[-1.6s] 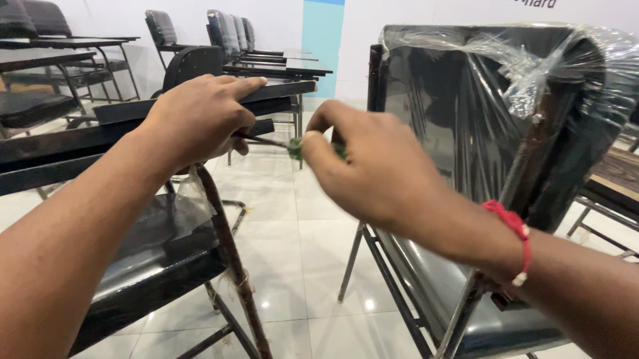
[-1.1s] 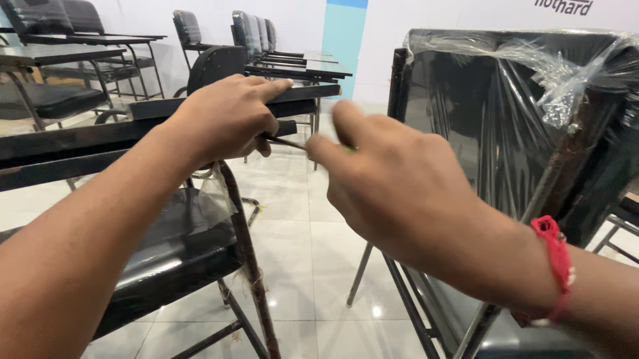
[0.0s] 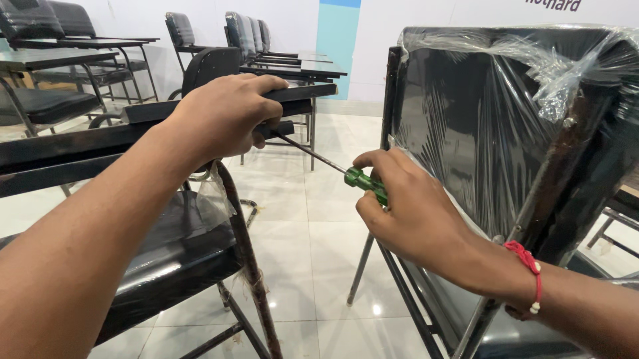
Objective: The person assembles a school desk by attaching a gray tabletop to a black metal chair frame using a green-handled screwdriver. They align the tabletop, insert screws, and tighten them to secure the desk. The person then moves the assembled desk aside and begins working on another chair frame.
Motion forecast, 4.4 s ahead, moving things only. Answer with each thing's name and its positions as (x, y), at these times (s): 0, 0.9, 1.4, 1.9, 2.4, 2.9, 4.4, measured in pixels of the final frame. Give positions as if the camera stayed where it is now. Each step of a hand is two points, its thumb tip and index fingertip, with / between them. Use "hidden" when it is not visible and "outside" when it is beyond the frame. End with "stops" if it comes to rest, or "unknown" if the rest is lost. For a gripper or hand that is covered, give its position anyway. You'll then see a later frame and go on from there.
green-handled screwdriver: (347, 175) (326, 155) (346, 154) (349, 162) (350, 162) (349, 155) (337, 153)
gray striped tabletop: (255, 98) (254, 96) (245, 94) (240, 96) stops
left hand: (255, 140)/(270, 125) (272, 133)/(276, 127) (273, 137)/(271, 120) (263, 138)/(264, 113) (258, 133)/(259, 123) (265, 142)/(260, 125) (257, 129)/(271, 113)
right hand: (365, 194)/(360, 162) (332, 173)/(331, 134) (361, 151)/(372, 164) (360, 167)/(375, 176) (362, 169)/(372, 175) (364, 149)/(378, 178) (350, 180)/(332, 139)

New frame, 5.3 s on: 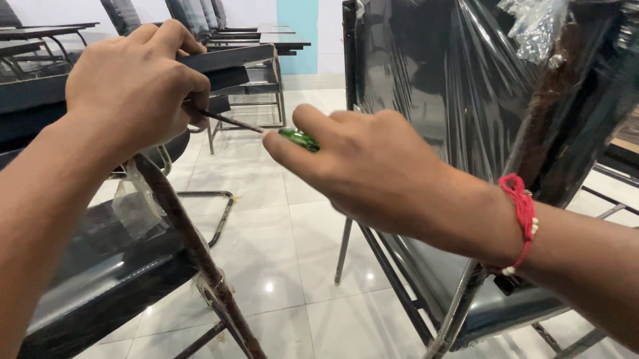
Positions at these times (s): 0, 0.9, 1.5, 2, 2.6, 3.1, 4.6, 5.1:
green-handled screwdriver: (280, 134) (282, 148) (291, 133) (206, 69) (149, 30) (213, 15) outside (119, 13)
gray striped tabletop: (150, 78) (145, 74) (138, 77) (141, 84) (132, 73) (130, 83) outside (90, 1)
left hand: (192, 120)/(197, 105) (193, 126)/(194, 109) (202, 124)/(187, 29) (159, 85)/(155, 56) (155, 92)/(155, 69) (178, 106)/(161, 76) (91, 24)/(6, 55) (98, 30)/outside
right hand: (323, 159)/(273, 133) (304, 171)/(315, 153) (329, 154)/(333, 129) (219, 107)/(216, 73) (167, 68)/(163, 49) (219, 35)/(225, 28) outside (76, 18)/(106, 27)

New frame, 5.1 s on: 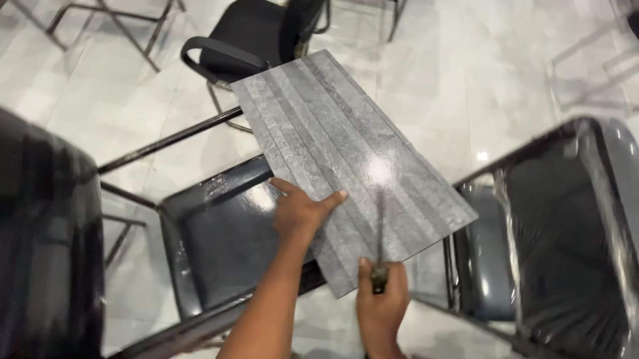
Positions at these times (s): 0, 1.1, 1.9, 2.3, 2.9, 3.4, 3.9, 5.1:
green-handled screwdriver: (379, 251) (318, 296) (300, 237) (274, 195) (250, 200) (255, 203) (321, 109) (444, 71)
gray striped tabletop: (344, 165) (338, 177) (333, 182) (351, 189) (341, 188) (340, 190) (353, 169) (384, 128)
black metal-framed chair: (230, 239) (230, 239) (238, 259) (240, 251) (238, 252) (236, 252) (232, 257) (241, 251)
left hand: (347, 194)/(266, 177) (332, 202)/(259, 188) (258, 279)/(252, 288) (256, 281)/(246, 291) (242, 277)/(235, 288) (242, 278)/(237, 287) (245, 279)/(239, 288) (238, 268)/(229, 276)
right hand: (361, 258)/(374, 268) (337, 318)/(346, 283) (319, 251)/(334, 234) (275, 210)/(279, 189) (271, 196)/(280, 188) (273, 197)/(284, 190) (315, 114)/(321, 103) (410, 79)/(416, 83)

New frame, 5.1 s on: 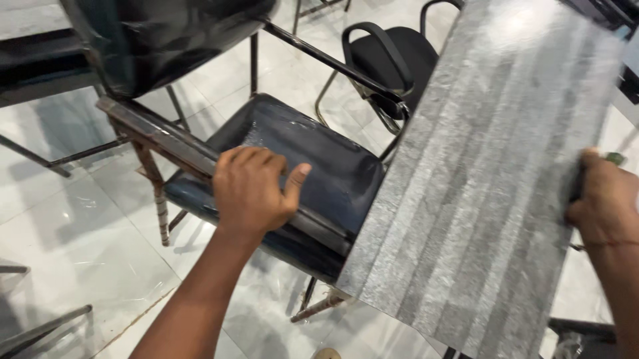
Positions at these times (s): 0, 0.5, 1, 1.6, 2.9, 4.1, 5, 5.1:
green-handled screwdriver: (614, 160) hidden hidden (577, 166) (406, 183) (328, 198) (316, 191) (311, 167)
gray striped tabletop: (494, 179) (504, 199) (485, 213) (458, 186) (490, 174) (466, 162) (460, 167) (465, 163)
black metal-framed chair: (290, 175) (244, 162) (233, 158) (298, 137) (311, 141) (304, 102) (291, 68) (292, 70)
left hand: (307, 165)/(280, 172) (291, 164)/(273, 164) (284, 167)/(263, 176) (285, 175)/(263, 197) (289, 211)/(257, 220) (294, 195)/(281, 179) outside outside
right hand: (569, 146)/(566, 157) (551, 119)/(548, 129) (522, 118)/(521, 126) (550, 165)/(544, 177) (413, 180)/(414, 178) (341, 206)/(350, 205) (330, 201)/(334, 199) (314, 178)/(317, 167)

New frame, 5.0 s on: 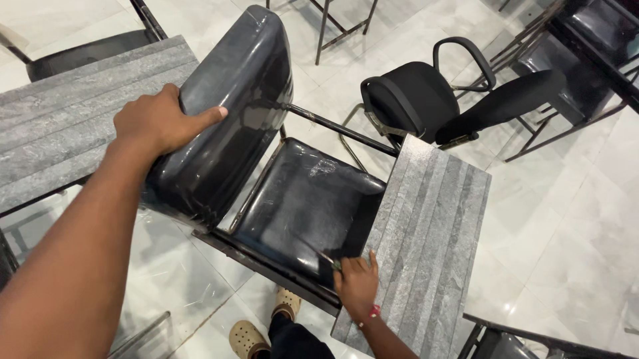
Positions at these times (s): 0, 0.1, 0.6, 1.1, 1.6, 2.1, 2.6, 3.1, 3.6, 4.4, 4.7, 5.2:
green-handled screwdriver: (327, 259) (323, 250) (140, 194) (154, 261) (268, 320) outside (273, 352) (276, 346) outside (309, 284) (315, 296) (313, 290)
gray striped tabletop: (424, 249) (427, 248) (445, 306) (442, 333) (436, 296) (446, 294) (443, 285) (443, 282) (474, 279) (446, 185) (436, 178) (435, 179)
black metal-framed chair: (305, 209) (305, 209) (315, 265) (303, 294) (306, 282) (315, 283) (310, 274) (311, 272) (332, 300) (334, 264) (334, 260) (331, 255)
left hand: (224, 118)/(176, 105) (223, 117)/(171, 108) (176, 211)/(137, 203) (163, 285)/(121, 260) (155, 350)/(104, 273) (157, 322)/(94, 287) (133, 337)/(132, 296) (193, 348)/(127, 351) outside (188, 260)/(87, 295) (213, 311)/(151, 338) (307, 325)/(284, 306)
right hand: (338, 266)/(340, 264) (325, 258)/(327, 250) (161, 231)/(173, 204) (148, 303)/(173, 251) (262, 335)/(270, 337) outside/(285, 350) outside/(291, 344) (305, 358)/(299, 338) outside/(340, 358) (339, 289)/(338, 287) (341, 301)/(339, 293) (335, 302)/(332, 288)

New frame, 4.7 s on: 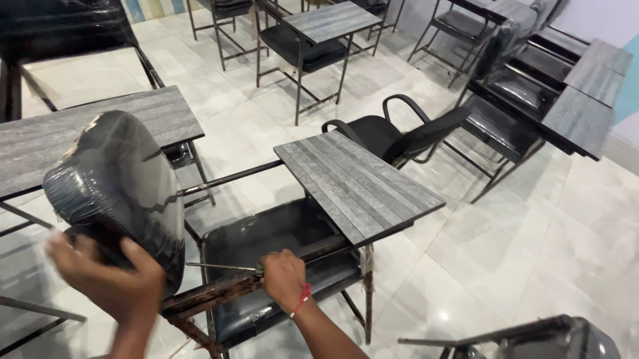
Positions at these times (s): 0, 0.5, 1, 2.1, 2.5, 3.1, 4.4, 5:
green-handled screwdriver: (242, 268) (241, 263) (247, 266) (257, 340) (262, 333) (261, 328) (266, 337) (254, 337)
left hand: (141, 240)/(89, 239) (231, 292)/(212, 273) (254, 289)/(244, 271) (245, 268)/(243, 263) (244, 271)/(245, 262) (243, 272)/(244, 263) (245, 282)/(249, 260) (245, 279)/(250, 261)
right hand: (265, 275)/(263, 267) (259, 275)/(258, 263) (267, 288)/(263, 256) outside/(257, 347) outside/(269, 335) outside/(268, 338) (270, 345)/(260, 336) (260, 350)/(247, 343)

